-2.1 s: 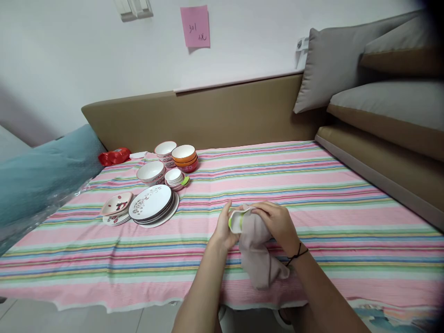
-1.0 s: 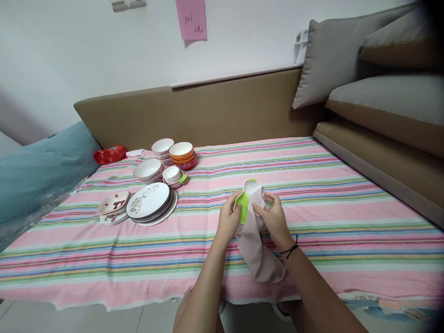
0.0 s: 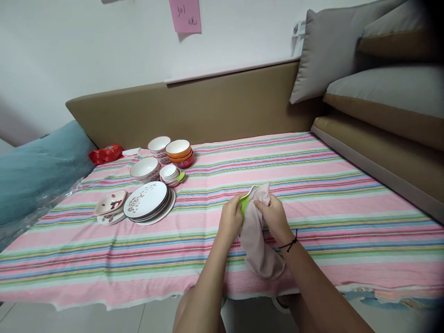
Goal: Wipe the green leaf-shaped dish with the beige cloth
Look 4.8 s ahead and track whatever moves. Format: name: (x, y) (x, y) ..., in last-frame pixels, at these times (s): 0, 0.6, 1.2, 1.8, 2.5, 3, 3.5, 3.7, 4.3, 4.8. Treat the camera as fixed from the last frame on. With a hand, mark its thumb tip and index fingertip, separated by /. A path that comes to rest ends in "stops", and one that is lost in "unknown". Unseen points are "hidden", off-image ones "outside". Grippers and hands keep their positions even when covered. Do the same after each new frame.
green leaf-shaped dish: (248, 199) (244, 195) (250, 197) (249, 196) (248, 203) (258, 191) (236, 187) (233, 190) (242, 189) (247, 194)
beige cloth: (259, 237) (257, 241) (258, 239) (260, 237) (257, 235) (271, 229) (258, 232) stops
left hand: (243, 206)/(250, 193) (234, 201)/(241, 187) (242, 202)/(250, 191) (242, 203)/(245, 200) (240, 196)/(236, 189) (266, 221)/(266, 231) (230, 187)/(231, 180) (223, 184)/(229, 181) (232, 185)/(238, 180) (237, 190)/(247, 183)
right hand: (255, 200)/(256, 198) (252, 198)/(250, 199) (254, 198)/(254, 198) (256, 195)/(255, 193) (258, 193)/(259, 194) (268, 189)/(267, 188) (247, 198)/(247, 202) (241, 202)/(243, 206) (242, 203)/(245, 206) (248, 195)/(255, 204)

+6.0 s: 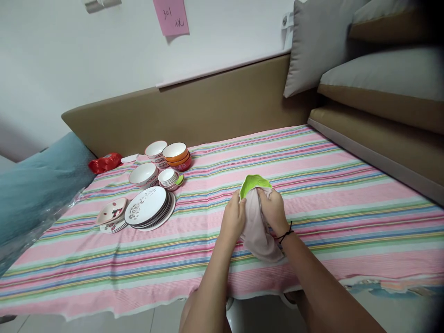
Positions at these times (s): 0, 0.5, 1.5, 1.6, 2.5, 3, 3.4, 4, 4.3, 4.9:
green leaf-shaped dish: (254, 189) (252, 189) (239, 194) (238, 194) (246, 191) (246, 191) (249, 193) (222, 193) (225, 186) (222, 195)
beige cloth: (258, 228) (257, 227) (255, 231) (256, 231) (254, 232) (256, 228) (257, 230) (256, 222) (246, 213) (243, 214)
left hand: (245, 199)/(247, 190) (240, 198)/(244, 189) (234, 195)/(232, 194) (232, 198)/(231, 199) (234, 202)/(240, 197) (235, 199)/(240, 194) (239, 199)/(243, 193) (214, 190)/(219, 189) (214, 181)/(220, 181) (215, 187)/(221, 189)
right hand: (256, 187)/(254, 188) (260, 189)/(261, 196) (253, 193)/(254, 195) (248, 199)/(251, 196) (248, 196)/(251, 197) (253, 191)/(257, 197) (259, 189)/(263, 193) (261, 187)/(259, 179) (238, 185)/(241, 170) (240, 191)/(229, 190)

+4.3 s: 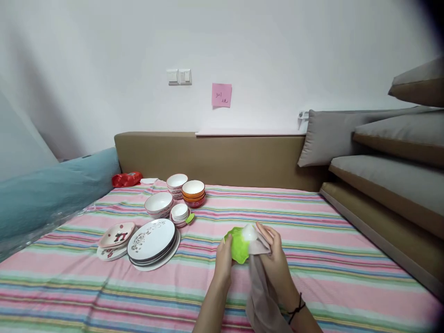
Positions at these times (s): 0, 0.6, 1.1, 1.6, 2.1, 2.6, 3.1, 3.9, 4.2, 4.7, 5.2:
green leaf-shaped dish: (241, 242) (236, 252) (229, 243) (231, 245) (232, 246) (235, 246) (236, 244) (238, 250) (244, 255) (246, 258) (248, 259)
beige cloth: (261, 285) (258, 285) (248, 275) (252, 268) (254, 273) (254, 273) (257, 274) (253, 281) (260, 292) (259, 297) (264, 299)
left hand: (232, 234)/(235, 234) (231, 241)/(235, 242) (223, 241)/(225, 240) (227, 243)/(226, 237) (229, 244)/(228, 238) (230, 245)/(232, 242) (234, 248)/(233, 241) (232, 255)/(238, 249) (245, 260)/(242, 250) (238, 256)/(241, 253) (246, 262)/(247, 253)
right hand: (257, 246)/(260, 229) (257, 253)/(245, 249) (233, 263)/(226, 254) (233, 270)/(227, 253) (233, 268)/(227, 250) (233, 271)/(225, 254) (232, 273)/(227, 251) (248, 257)/(253, 237) (257, 256)/(256, 255) (254, 262)/(249, 250) (258, 265)/(249, 262)

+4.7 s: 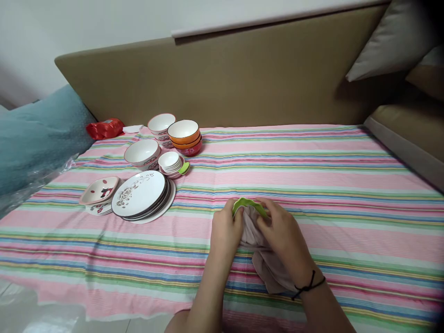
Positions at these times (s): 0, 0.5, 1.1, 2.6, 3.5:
green leaf-shaped dish: (250, 209) (252, 211) (253, 213) (242, 200) (242, 200)
beige cloth: (264, 250) (271, 252) (269, 253) (262, 235) (264, 232)
left hand: (240, 208)/(243, 204) (249, 215)/(251, 204) (246, 220)/(250, 208) (241, 210)/(234, 193) (227, 196)/(237, 190)
right hand: (259, 214)/(254, 201) (264, 217)/(253, 213) (264, 222)/(251, 209) (244, 216)/(235, 197) (238, 220)/(230, 199)

